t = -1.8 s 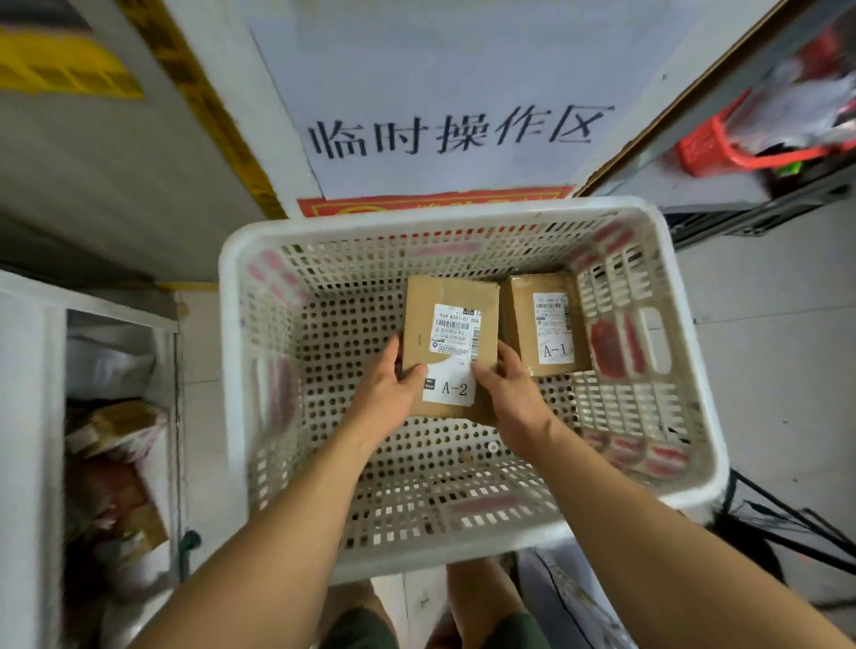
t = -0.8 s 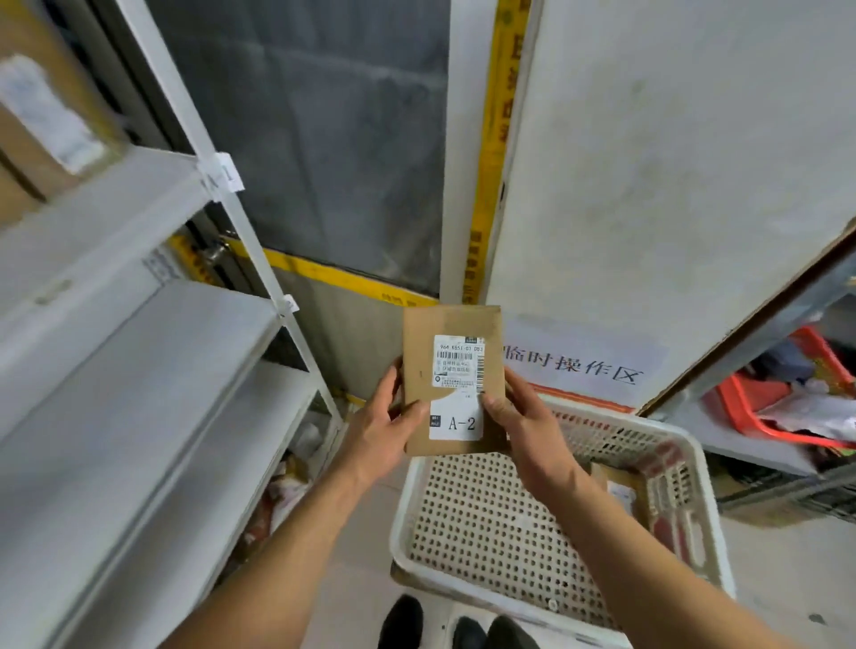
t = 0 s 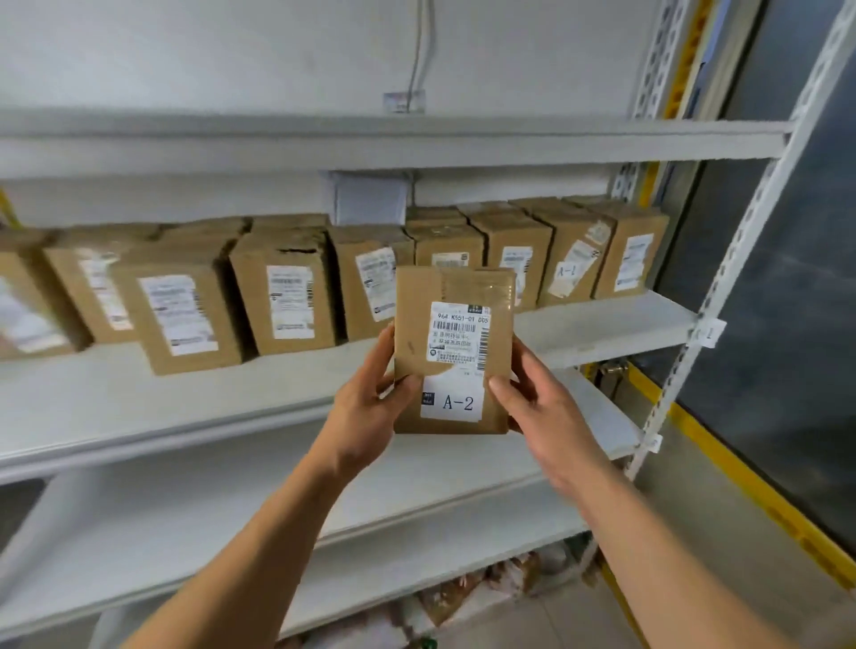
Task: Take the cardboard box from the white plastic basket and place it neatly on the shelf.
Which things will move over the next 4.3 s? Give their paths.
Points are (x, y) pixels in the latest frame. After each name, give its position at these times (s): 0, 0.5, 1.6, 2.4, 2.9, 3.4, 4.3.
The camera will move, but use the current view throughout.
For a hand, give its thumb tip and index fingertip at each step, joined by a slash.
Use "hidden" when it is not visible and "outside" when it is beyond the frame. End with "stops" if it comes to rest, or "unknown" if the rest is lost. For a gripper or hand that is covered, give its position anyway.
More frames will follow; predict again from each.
cardboard box with torn A-2 label: (453, 351) (227, 346) (126, 325) (143, 323) (108, 330) stops
left hand: (409, 382)/(401, 324) (146, 380)/(110, 323) (17, 364)/outside (33, 358)/outside (47, 374)/(49, 363) (416, 425)/(421, 415) outside
right hand: (495, 374)/(506, 328) (247, 361)/(248, 323) (110, 345)/(139, 321) (119, 343)/(149, 314) (142, 369)/(142, 348) (478, 438)/(473, 422) outside

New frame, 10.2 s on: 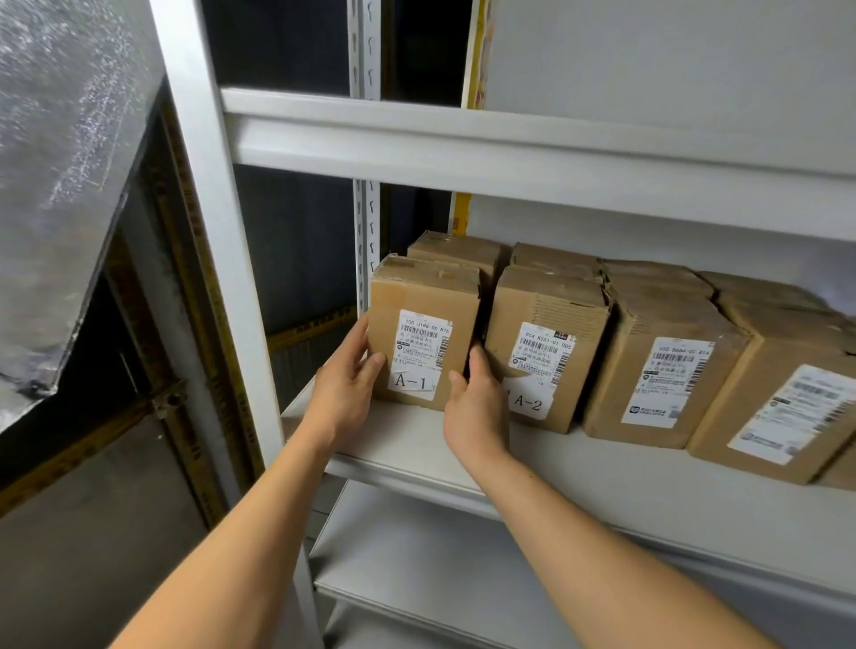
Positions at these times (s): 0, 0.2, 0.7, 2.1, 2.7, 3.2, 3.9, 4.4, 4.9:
cardboard box with large A-1 label: (421, 337) (426, 333) (428, 336) (443, 343) (444, 345) (446, 343) (417, 332) stops
left hand: (380, 354)/(369, 306) (385, 357)/(369, 309) (396, 347)/(371, 304) (447, 257)/(447, 241) (450, 250)/(447, 240) (443, 258)/(426, 275) (585, 326)/(611, 295) (621, 322)/(633, 283) (758, 350)/(765, 324)
right hand: (459, 371)/(469, 345) (452, 370)/(478, 344) (510, 338)/(503, 309) (488, 303)/(486, 277) (503, 304)/(501, 276) (530, 314)/(534, 284) (689, 337)/(675, 311) (714, 345)/(700, 313) (851, 373)/(819, 325)

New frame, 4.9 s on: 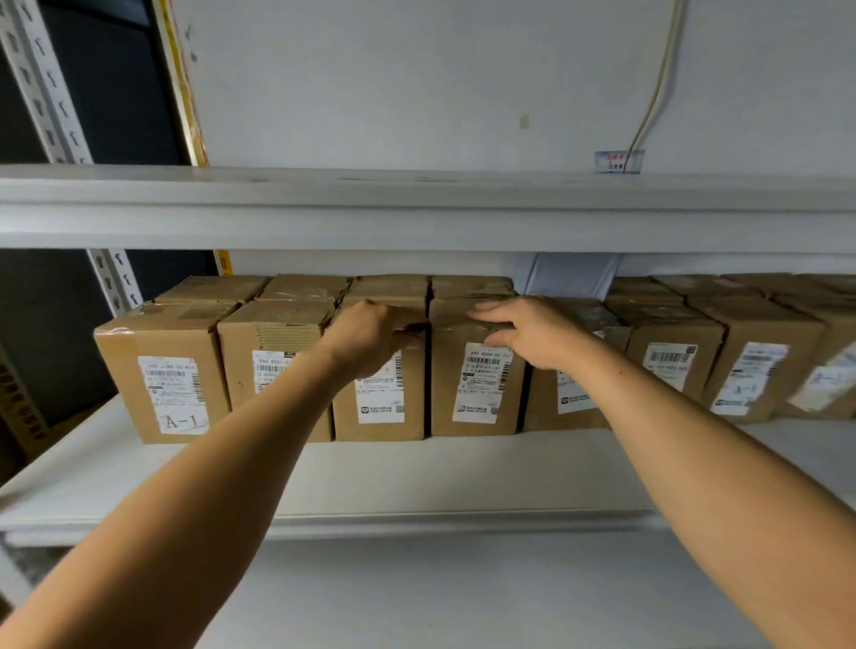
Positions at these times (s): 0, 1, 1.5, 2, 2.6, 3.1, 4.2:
left hand: (420, 336)/(428, 314) (569, 331)/(580, 308) (583, 325)/(577, 310) (684, 337)/(677, 309) (722, 330)/(710, 309) (811, 334)/(789, 313) outside
right hand: (489, 341)/(470, 308) (624, 342)/(612, 310) (628, 338)/(613, 314) (736, 351)/(710, 300) (765, 337)/(747, 293) (855, 343)/(827, 294) outside

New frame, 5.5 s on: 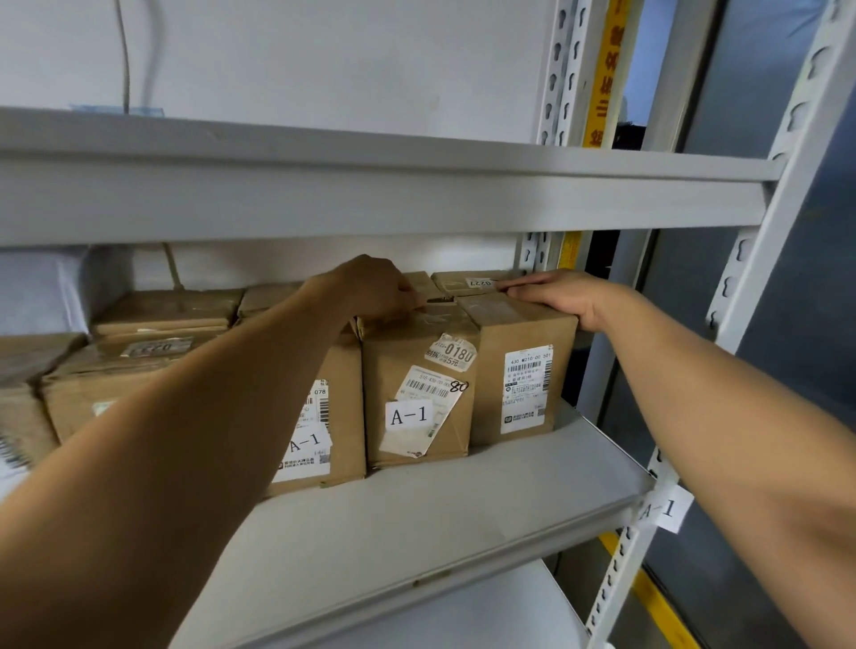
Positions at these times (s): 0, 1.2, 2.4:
left hand: (425, 294)/(407, 306) (340, 378)/(341, 316) outside
right hand: (508, 294)/(497, 285) (416, 351)/(411, 303) (134, 388)/(136, 353)

